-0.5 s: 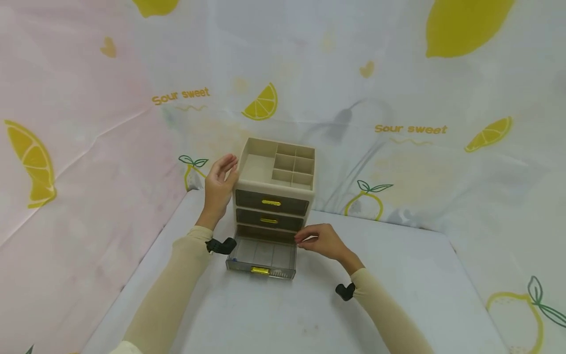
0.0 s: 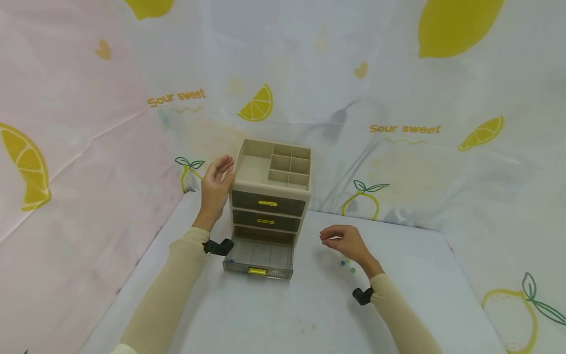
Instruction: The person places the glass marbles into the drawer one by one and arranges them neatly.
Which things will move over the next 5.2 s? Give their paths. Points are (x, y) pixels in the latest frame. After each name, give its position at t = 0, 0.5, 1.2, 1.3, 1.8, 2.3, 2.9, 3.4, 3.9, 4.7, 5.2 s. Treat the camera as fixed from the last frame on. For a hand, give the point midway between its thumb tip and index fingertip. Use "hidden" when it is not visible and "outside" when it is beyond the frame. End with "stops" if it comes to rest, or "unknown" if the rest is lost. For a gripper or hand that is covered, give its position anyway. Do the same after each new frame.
pale green glass marble: (345, 257) (345, 257) hidden hidden hidden (343, 256) (344, 255) (345, 255) (344, 254) (336, 248) (328, 244)
right hand: (318, 239) (335, 243) (338, 250) (337, 251) (336, 252) (337, 252) (339, 253) (340, 254) (340, 251) (333, 246) (323, 242)

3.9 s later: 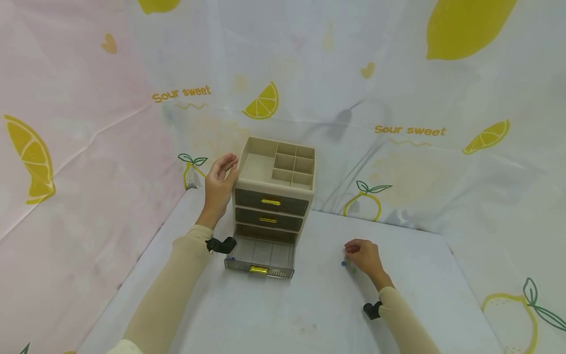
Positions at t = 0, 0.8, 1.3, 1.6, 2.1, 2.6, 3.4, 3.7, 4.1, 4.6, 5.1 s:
pale green glass marble: (346, 255) (338, 248) (330, 245) (325, 241) (315, 240) (299, 244) (279, 249) (273, 253) (266, 260) hidden hidden
right hand: (341, 252) (335, 246) (325, 242) (320, 240) (310, 240) (295, 244) (274, 252) (268, 257) (264, 263) (261, 266) (257, 265)

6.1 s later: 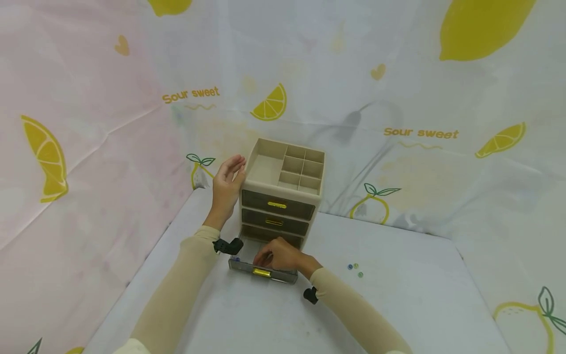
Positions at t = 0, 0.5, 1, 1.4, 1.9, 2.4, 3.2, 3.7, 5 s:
right hand: (254, 266) (257, 260) (276, 253) (298, 247) (327, 246) (341, 250) (349, 262) stops

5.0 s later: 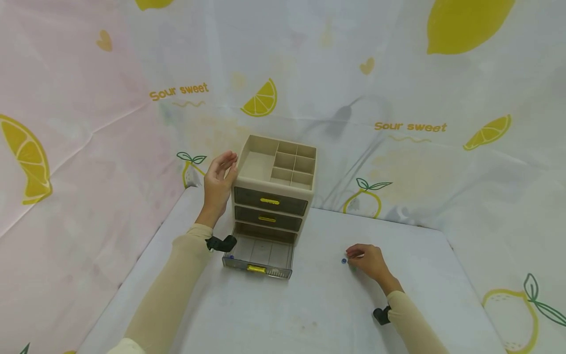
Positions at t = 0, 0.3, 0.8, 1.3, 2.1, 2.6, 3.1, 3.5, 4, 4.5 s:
yellow-green glass marble: (348, 259) (349, 259) (348, 258) (347, 257) (338, 251) (325, 245) (310, 242) (300, 241) (287, 243) (278, 246)
right hand: (344, 258) (343, 258) (343, 258) (343, 257) (333, 250) (320, 244) (305, 241) (296, 241) (283, 243) (273, 247)

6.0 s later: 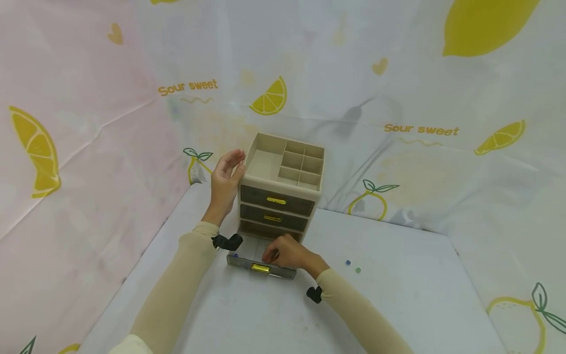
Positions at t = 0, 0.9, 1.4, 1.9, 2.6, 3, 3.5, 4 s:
right hand: (263, 264) (257, 262) (255, 263) (254, 263) (255, 262) (263, 258) (282, 251) (303, 250)

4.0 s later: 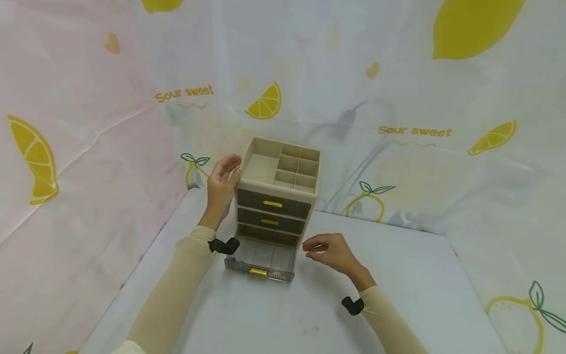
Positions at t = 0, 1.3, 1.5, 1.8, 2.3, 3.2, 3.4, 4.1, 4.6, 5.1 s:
blue glass marble: (346, 264) (346, 264) (346, 264) (346, 263) (345, 263) (345, 262) (344, 260) (333, 255) (321, 250) (310, 247)
right hand: (300, 253) (341, 260) (341, 261) (341, 264) (340, 264) (340, 263) (340, 262) (328, 257) (317, 251) (305, 248)

